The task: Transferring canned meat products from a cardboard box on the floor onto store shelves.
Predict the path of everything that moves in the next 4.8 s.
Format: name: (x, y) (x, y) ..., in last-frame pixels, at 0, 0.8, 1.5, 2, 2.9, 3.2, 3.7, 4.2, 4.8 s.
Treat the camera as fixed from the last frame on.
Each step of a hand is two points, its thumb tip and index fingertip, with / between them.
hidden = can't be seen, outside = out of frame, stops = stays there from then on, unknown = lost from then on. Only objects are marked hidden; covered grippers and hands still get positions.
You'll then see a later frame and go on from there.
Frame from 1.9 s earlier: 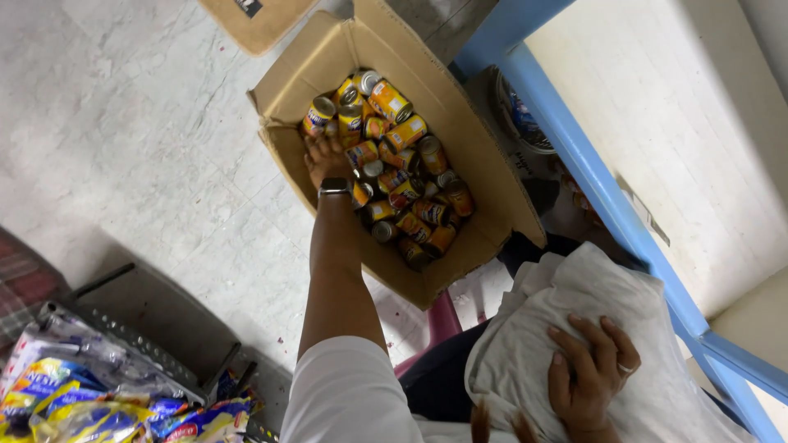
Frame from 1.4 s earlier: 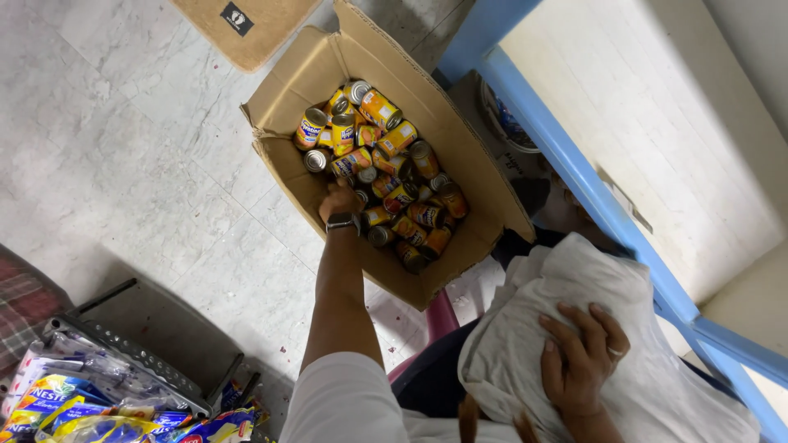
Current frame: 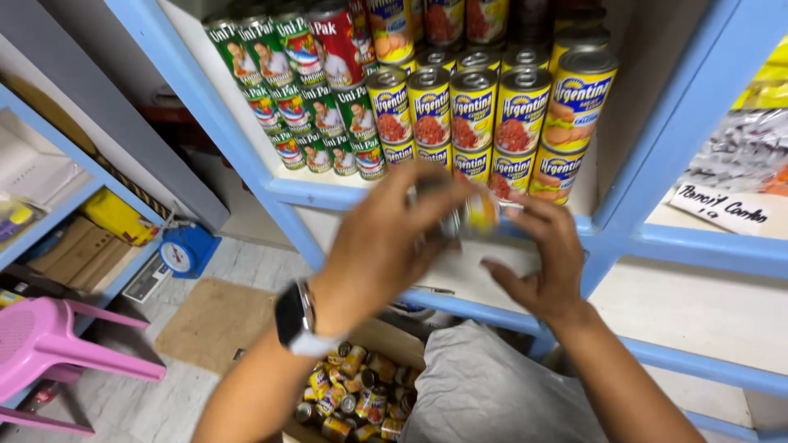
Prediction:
yellow Argentina corned beef can: (458, 212) (444, 28) (435, 34) (437, 33) (446, 34) (467, 31) stops
left hand: (452, 246)/(474, 187) (429, 2)/outside outside outside (416, 25)/(420, 26) (442, 52)/(454, 6) (403, 387)/(401, 374) outside/(404, 432) (402, 393)/(399, 384)
right hand: (481, 259)/(509, 211) (501, 205)/(505, 190) (505, 205)/(504, 192) (506, 206)/(505, 193) (510, 209)/(508, 197) (513, 210)/(510, 199) (504, 253)/(502, 252) (436, 420)/(427, 409) (438, 418)/(431, 411)

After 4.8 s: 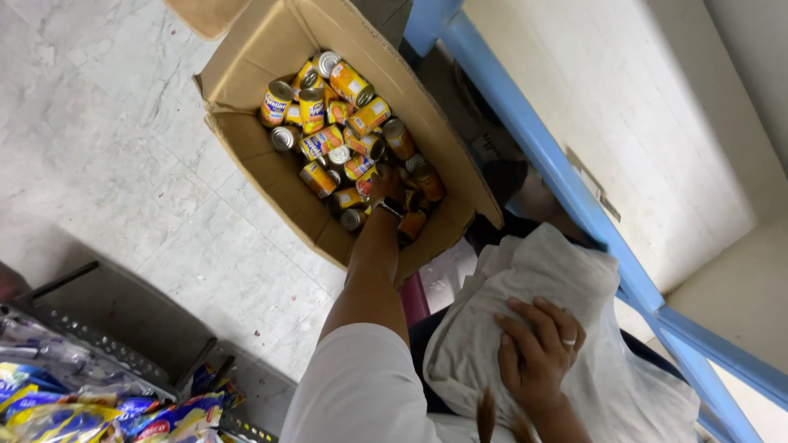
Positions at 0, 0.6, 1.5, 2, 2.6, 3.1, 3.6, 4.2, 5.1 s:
left hand: (400, 182)/(400, 169) (395, 186)/(385, 171) outside/(685, 423) unknown
right hand: (506, 331)/(501, 318) (512, 332)/(506, 318) (622, 359)/(609, 309) outside unknown

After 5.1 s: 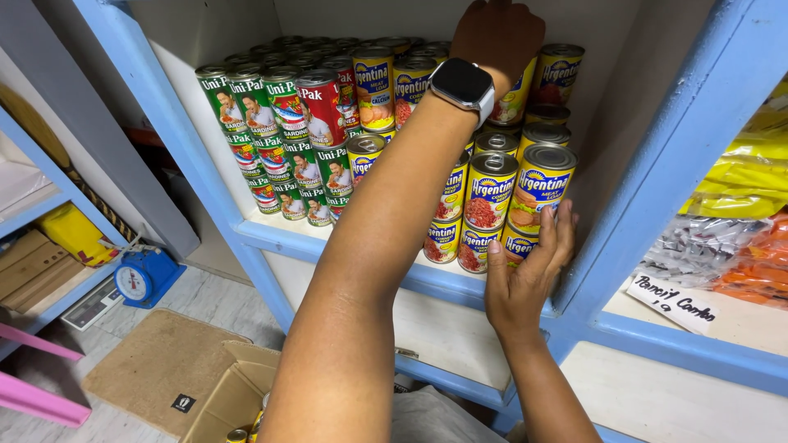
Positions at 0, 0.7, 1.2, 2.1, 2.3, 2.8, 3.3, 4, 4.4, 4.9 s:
yellow Argentina corned beef can: (515, 92) (515, 92) (547, 132) stops
yellow Argentina corned beef can: hidden hidden hidden hidden hidden hidden hidden (403, 437) (496, 426) (515, 241)
left hand: (518, 41)/(521, 37) (513, 53)/(521, 41) (469, 271)/(471, 259) outside outside outside outside (360, 439)/(374, 429) outside/(442, 417) (509, 275)/(556, 224)
right hand: (495, 242)/(548, 208) (496, 241)/(548, 209) (503, 268)/(561, 243) outside outside outside outside outside outside/(492, 409) (503, 323)/(574, 304)

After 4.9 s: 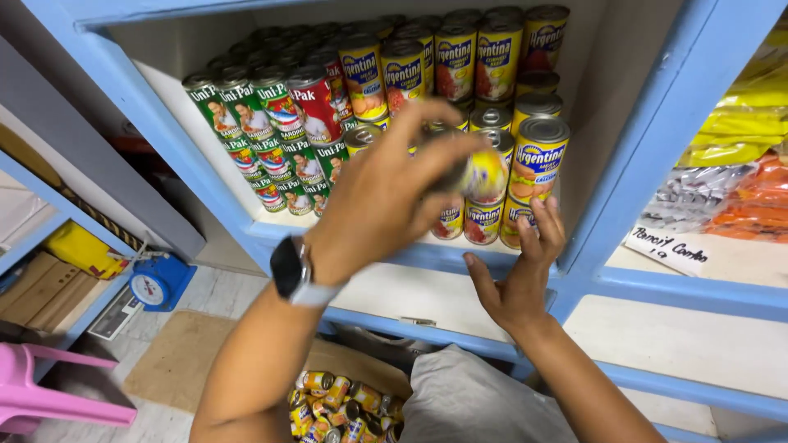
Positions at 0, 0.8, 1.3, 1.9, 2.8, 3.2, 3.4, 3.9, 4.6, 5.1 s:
yellow Argentina corned beef can: (468, 172) (444, 82) (444, 83) (447, 74) (454, 86) (431, 113) stops
left hand: (456, 198)/(483, 140) (441, 82)/(460, 23) (443, 89)/(457, 29) (435, 47)/(440, 42) (435, 82)/(430, 60) (383, 344)/(386, 330) (383, 397)/(385, 390) (381, 436)/(378, 435) (376, 442)/(369, 435) (383, 435)/(368, 434)
right hand: (470, 251)/(523, 219) (490, 237)/(551, 202) (491, 236)/(553, 201) (493, 237)/(551, 202) (494, 243)/(546, 214) (478, 324)/(481, 314) (439, 374)/(427, 362) (423, 431)/(414, 424) (415, 420)/(409, 418) (413, 419)/(405, 416)

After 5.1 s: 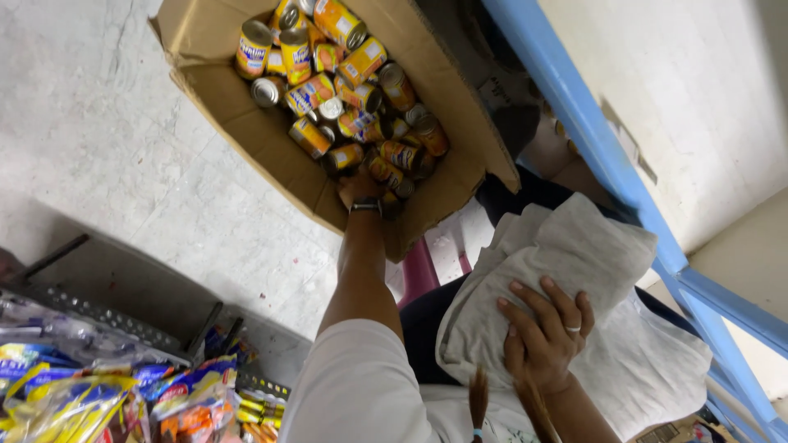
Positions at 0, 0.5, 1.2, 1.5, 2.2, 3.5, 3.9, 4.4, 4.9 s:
yellow Argentina meat loaf can: hidden hidden (558, 430) outside hidden hidden hidden hidden hidden
left hand: (384, 187)/(365, 172) (385, 185)/(370, 173) outside/(605, 398) outside unknown
right hand: (517, 320)/(502, 301) (524, 329)/(507, 312) (583, 402)/(542, 337) (629, 433)/(684, 384) unknown

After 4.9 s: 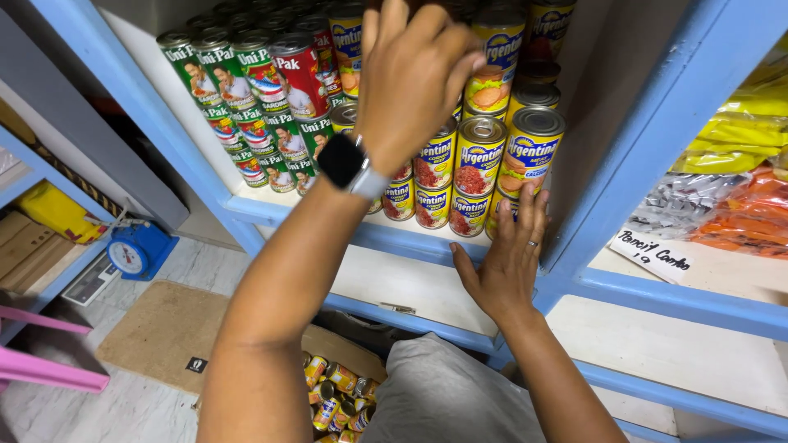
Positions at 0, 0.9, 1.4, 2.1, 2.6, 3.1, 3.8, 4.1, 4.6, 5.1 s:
yellow Argentina meat loaf can: hidden hidden hidden hidden hidden (381, 382) (407, 259) (382, 125) (377, 63) (370, 67)
left hand: (473, 67)/(456, 62) outside (368, 441)/(361, 428) (364, 419)/(347, 401) (361, 417)/(351, 415) (358, 402)/(369, 377) (415, 286)/(427, 248) (380, 154)/(386, 80) (381, 68)/(375, 5) (378, 56)/(362, 7)
right hand: (453, 244)/(506, 201) (402, 375)/(389, 338) (390, 395)/(386, 373) (392, 400)/(390, 385) (397, 400)/(394, 383) (406, 408)/(409, 367) (422, 270)/(431, 224) (417, 247)/(412, 226) (417, 235)/(412, 210) (421, 233)/(410, 207)

